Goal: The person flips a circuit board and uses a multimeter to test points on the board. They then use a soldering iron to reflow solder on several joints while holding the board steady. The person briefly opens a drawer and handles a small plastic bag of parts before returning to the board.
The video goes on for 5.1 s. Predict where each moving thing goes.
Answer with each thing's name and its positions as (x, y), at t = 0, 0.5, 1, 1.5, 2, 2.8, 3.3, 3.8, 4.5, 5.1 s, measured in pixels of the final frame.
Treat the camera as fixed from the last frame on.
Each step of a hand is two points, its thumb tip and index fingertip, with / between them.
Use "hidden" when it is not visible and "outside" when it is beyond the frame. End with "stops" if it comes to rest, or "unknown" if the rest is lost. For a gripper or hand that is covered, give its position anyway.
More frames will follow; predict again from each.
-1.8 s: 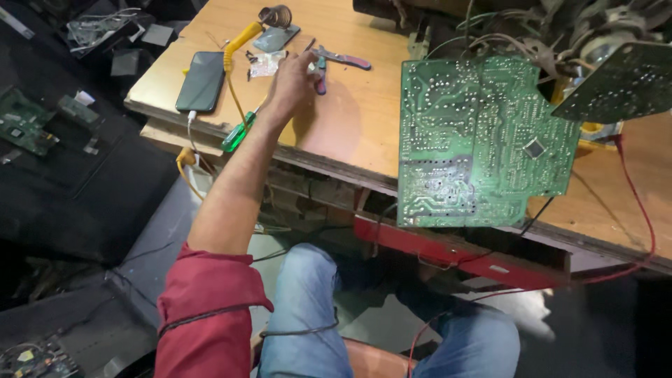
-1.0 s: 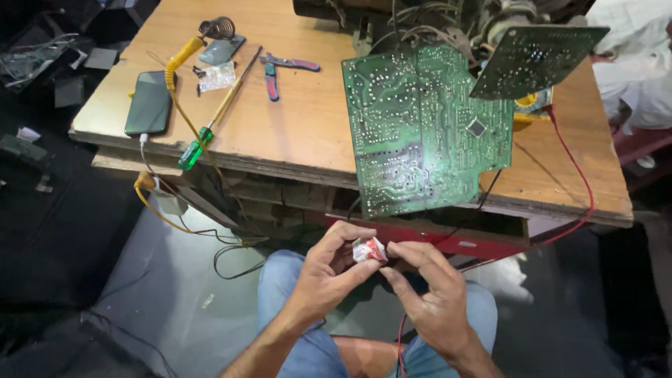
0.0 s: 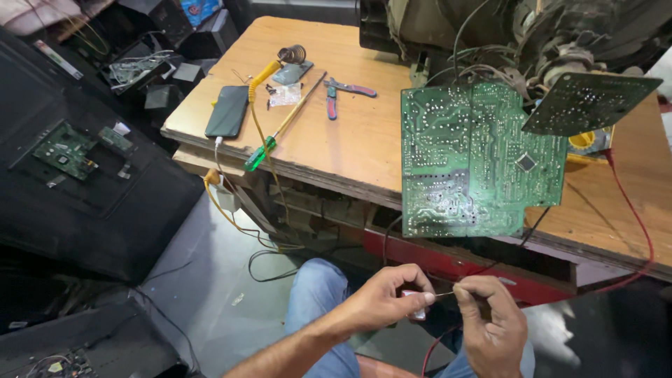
small red and white solder wire spool: (415, 306) (393, 293) (287, 177) (247, 135) (225, 108) hidden hidden hidden hidden hidden
yellow soldering iron: (272, 67) (272, 67) (272, 67) (274, 68) (257, 52) (485, 289) (604, 311) (574, 308) (569, 307) (566, 308)
left hand: (432, 299)/(430, 298) (413, 302)/(410, 300) (309, 171)/(300, 172) (260, 104)/(257, 108) (240, 67)/(245, 63) outside (479, 249)/(488, 237) (481, 234)/(492, 223) stops
right hand: (459, 290)/(462, 290) (426, 307)/(427, 293) (509, 289)/(513, 288) (498, 315)/(497, 309) (475, 323)/(476, 313) (454, 307)/(485, 300) (630, 335)/(612, 319) (590, 321)/(587, 312) (582, 321)/(579, 314) (577, 320)/(573, 317)

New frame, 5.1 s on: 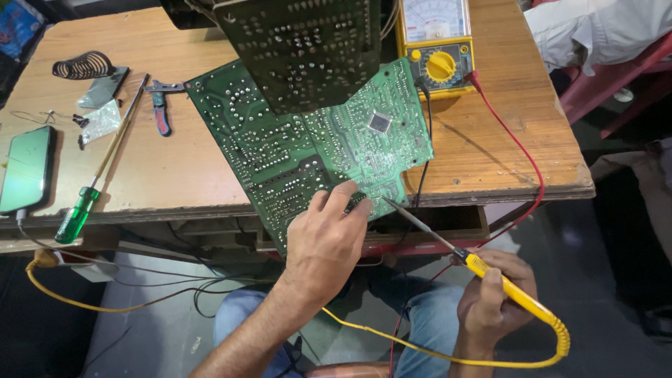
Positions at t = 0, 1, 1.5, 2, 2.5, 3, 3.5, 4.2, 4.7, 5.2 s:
yellow soldering iron: (476, 265) (467, 270) (461, 275) (454, 272) (455, 269) (459, 271) (451, 275) stops
left hand: (360, 221)/(367, 201) (360, 219)/(368, 199) (359, 218)/(367, 200) (359, 212)/(365, 198) (359, 207)/(361, 202) stops
right hand: (492, 271)/(489, 267) (481, 279)/(484, 271) (475, 282)/(477, 273) (467, 278)/(470, 269) (466, 275)/(468, 267) (472, 278)/(472, 270) (460, 280)/(464, 271) (465, 281)/(465, 273) (460, 271)/(463, 267) (462, 273)/(464, 271)

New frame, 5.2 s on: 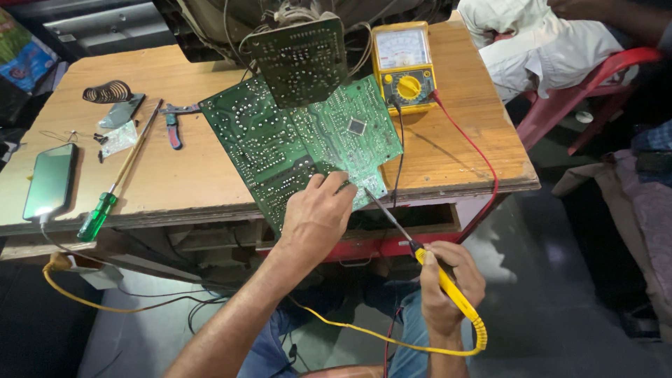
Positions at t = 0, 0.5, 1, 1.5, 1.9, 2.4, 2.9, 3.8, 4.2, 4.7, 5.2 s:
yellow soldering iron: (421, 255) (421, 255) (420, 255) (421, 254) (422, 253) (426, 253) (436, 246) (437, 248) (420, 257) (412, 261) (412, 262)
right hand: (430, 253)/(432, 251) (429, 255)/(430, 250) (429, 255)/(429, 250) (431, 253)/(431, 250) (433, 252)/(432, 250) (438, 252)/(435, 250) (450, 240)/(440, 238) (451, 244)/(442, 241) (430, 257)/(429, 253) (418, 259)/(421, 255) (418, 258)/(420, 256)

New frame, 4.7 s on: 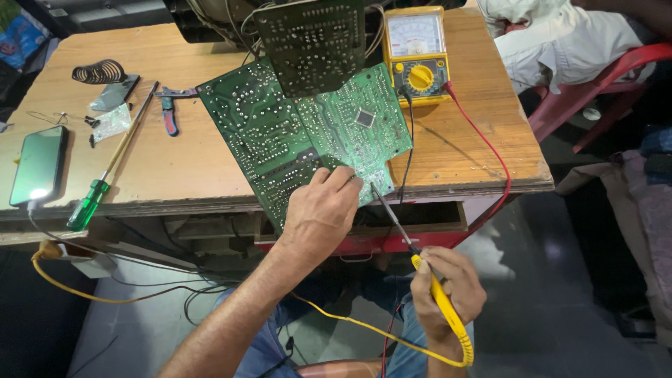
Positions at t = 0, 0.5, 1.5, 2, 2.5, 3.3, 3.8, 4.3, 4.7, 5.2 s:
yellow soldering iron: (418, 262) (418, 263) (431, 263) (450, 253) (431, 251) (432, 248) (427, 252) (435, 250) stops
right hand: (425, 260)/(428, 256) (424, 259)/(427, 258) (443, 262)/(441, 260) (465, 253)/(460, 249) (440, 250)/(439, 246) (443, 247)/(441, 244) (437, 250)/(437, 246) (446, 249)/(444, 245) stops

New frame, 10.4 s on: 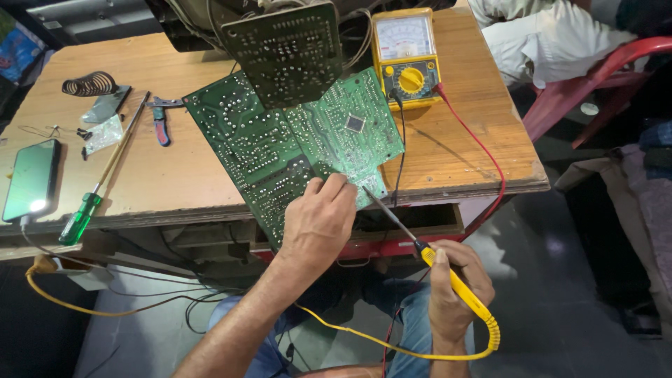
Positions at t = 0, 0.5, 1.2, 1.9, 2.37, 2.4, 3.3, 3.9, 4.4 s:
yellow soldering iron: (428, 255) (428, 255) (435, 255) (434, 255) (432, 255) (432, 254) (462, 257) (526, 333) (572, 305)
left hand: (351, 202)/(351, 194) (355, 203)/(355, 193) (351, 203)/(351, 194) (351, 203)/(351, 193) (352, 204)/(352, 190) (352, 204)/(352, 190) (352, 220)/(347, 207) (352, 214)/(353, 199) (323, 235)/(325, 220)
right hand: (440, 252)/(436, 249) (441, 253)/(437, 250) (450, 253)/(442, 250) (450, 253)/(441, 248) (447, 253)/(438, 249) (447, 253)/(438, 248) (486, 254)/(474, 252) (570, 340)/(553, 329) (637, 316)/(601, 304)

